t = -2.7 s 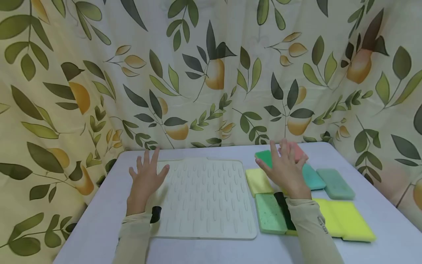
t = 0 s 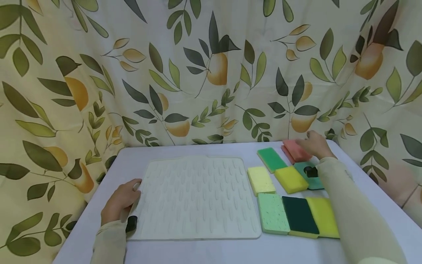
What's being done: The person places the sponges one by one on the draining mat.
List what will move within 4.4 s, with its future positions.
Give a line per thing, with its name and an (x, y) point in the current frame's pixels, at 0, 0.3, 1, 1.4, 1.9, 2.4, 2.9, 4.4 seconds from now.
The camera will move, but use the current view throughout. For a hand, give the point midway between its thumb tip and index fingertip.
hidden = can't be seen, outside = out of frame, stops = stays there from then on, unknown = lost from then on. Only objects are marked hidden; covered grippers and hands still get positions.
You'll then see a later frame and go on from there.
pink sponge: (295, 150) (293, 150) (289, 149) (288, 144) (269, 146) (249, 145) (231, 146) (185, 160)

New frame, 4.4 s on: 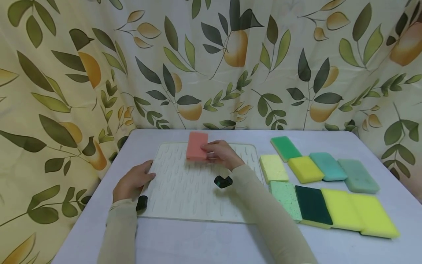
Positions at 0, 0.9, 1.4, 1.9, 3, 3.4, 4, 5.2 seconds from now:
pink sponge: (197, 146) (173, 151) (166, 151) stops
right hand: (210, 146) (186, 151) (180, 151) (179, 151) (183, 156) (185, 158) (200, 157) (255, 132)

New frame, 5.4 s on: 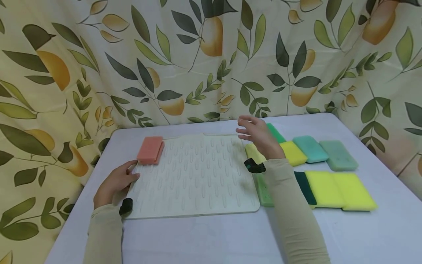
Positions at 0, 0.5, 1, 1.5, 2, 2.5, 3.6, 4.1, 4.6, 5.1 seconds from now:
bright green-topped sponge: (275, 133) (275, 133) (275, 133) (266, 134) (266, 134) (265, 133) (256, 120) (241, 122) (230, 128) (217, 135)
right hand: (246, 119) (267, 113) (281, 114) (276, 125) (280, 132) (282, 129) (270, 119) (256, 119) (244, 125) (231, 131)

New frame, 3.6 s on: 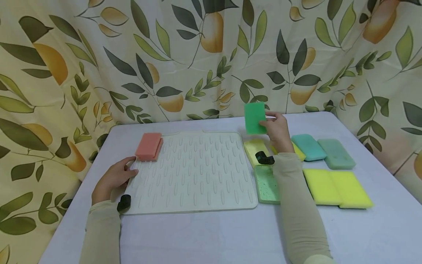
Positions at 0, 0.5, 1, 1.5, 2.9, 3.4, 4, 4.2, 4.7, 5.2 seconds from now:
bright green-topped sponge: (255, 118) (240, 120) (230, 126) (216, 132) (186, 141) (175, 146) (173, 149) stops
right hand: (270, 117) (255, 117) (244, 122) (230, 129) (201, 139) (192, 145) (188, 148) stops

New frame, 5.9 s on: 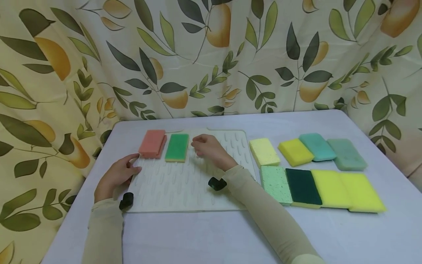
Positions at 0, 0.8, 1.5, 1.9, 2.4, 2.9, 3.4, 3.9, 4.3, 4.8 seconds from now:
right hand: (199, 141) (221, 126) (251, 114) (268, 110) (285, 108) (297, 107) (308, 112) (331, 114) (339, 120) (337, 127)

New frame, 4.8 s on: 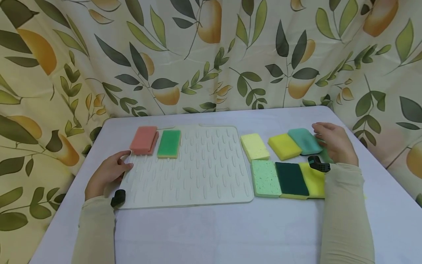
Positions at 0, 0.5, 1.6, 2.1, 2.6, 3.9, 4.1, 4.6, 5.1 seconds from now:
teal sponge: (305, 141) (305, 141) (297, 141) (297, 139) (296, 133) (293, 127) (287, 127) (275, 125) (262, 125)
right hand: (323, 122) (315, 126) (309, 130) (310, 130) (309, 122) (307, 118) (302, 117) (291, 116) (278, 117)

